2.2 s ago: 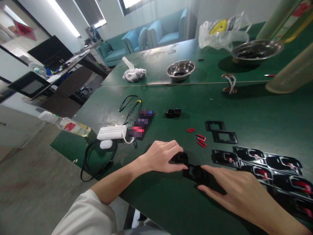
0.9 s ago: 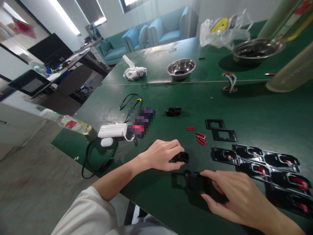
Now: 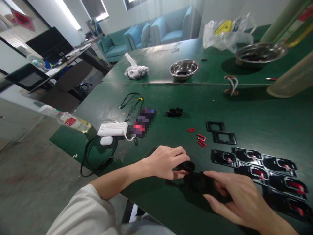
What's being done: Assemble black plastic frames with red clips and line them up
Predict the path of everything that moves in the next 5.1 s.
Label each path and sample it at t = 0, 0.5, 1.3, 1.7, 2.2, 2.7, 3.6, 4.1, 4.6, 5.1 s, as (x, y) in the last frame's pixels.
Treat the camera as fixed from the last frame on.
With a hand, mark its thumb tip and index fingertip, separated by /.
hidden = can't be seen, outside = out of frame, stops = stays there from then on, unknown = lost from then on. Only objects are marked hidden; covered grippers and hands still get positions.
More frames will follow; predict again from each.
flat black plastic frame: (200, 183) (200, 181) (200, 179) (200, 180) (201, 177) (200, 175) (198, 175) (196, 171) stops
left hand: (186, 173)/(187, 160) (187, 173)/(187, 161) (188, 174)/(188, 161) (192, 189)/(191, 159) (193, 185)/(191, 163) (191, 186)/(191, 157) (194, 187)/(191, 161) (192, 179)/(189, 162) (190, 177)/(188, 162) (190, 176)/(187, 162)
right hand: (208, 188)/(204, 175) (209, 187)/(205, 174) (207, 184)/(205, 172) (206, 184)/(205, 172) (204, 186)/(205, 168) (207, 184)/(206, 167) (204, 183)/(202, 166) (201, 180)/(199, 162) (201, 179)/(198, 165) (200, 179)/(198, 166)

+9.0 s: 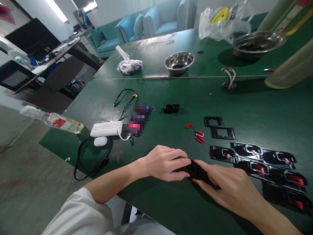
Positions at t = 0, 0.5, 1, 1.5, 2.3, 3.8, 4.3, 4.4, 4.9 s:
small black plastic housing: (186, 168) (186, 168) (186, 168) (184, 169) (189, 171) (192, 171) stops
right hand: (200, 176)/(196, 162) (199, 176)/(196, 162) (199, 178)/(196, 160) (206, 176)/(203, 177) (206, 176)/(205, 173) stops

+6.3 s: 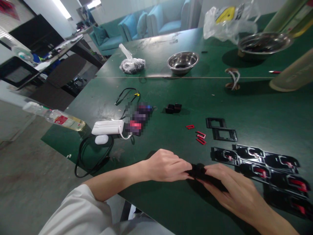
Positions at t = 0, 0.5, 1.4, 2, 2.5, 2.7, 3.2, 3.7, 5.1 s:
left hand: (193, 177)/(188, 168) (193, 176)/(188, 169) (191, 175)/(187, 168) (193, 175)/(188, 169) (193, 175)/(188, 170) (192, 175)/(188, 170) (193, 177)/(188, 171) (195, 184)/(186, 171) (193, 181)/(189, 168)

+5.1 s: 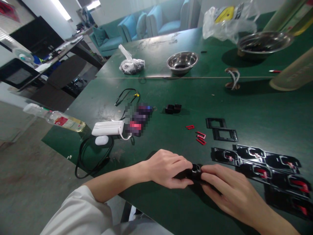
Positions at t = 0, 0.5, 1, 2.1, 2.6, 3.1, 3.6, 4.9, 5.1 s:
left hand: (194, 182)/(190, 169) (194, 179)/(190, 169) (195, 179)/(190, 168) (194, 180)/(190, 168) (195, 181)/(190, 169) (193, 182)/(191, 171) (192, 181)/(191, 171) (197, 189)/(192, 167) (192, 172)/(189, 159)
right hand: (206, 179)/(200, 178) (205, 178)/(200, 178) (203, 179)/(199, 177) (201, 180)/(199, 178) (201, 180)/(199, 178) (201, 179)/(202, 182) (199, 182)/(200, 182) (200, 179)/(202, 180) (201, 180)/(202, 180)

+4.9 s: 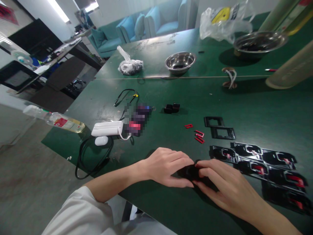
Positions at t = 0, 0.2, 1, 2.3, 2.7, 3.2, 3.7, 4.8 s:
red plastic clip: (200, 140) (200, 140) (200, 140) (200, 140) (200, 140) (200, 140) (197, 141) (189, 143)
left hand: (196, 187)/(191, 165) (191, 170)/(188, 157) (183, 153)/(188, 146) (189, 146)/(190, 140) (191, 146)/(192, 144) (193, 149)/(198, 139) (192, 148)/(195, 140) (189, 143)/(186, 145)

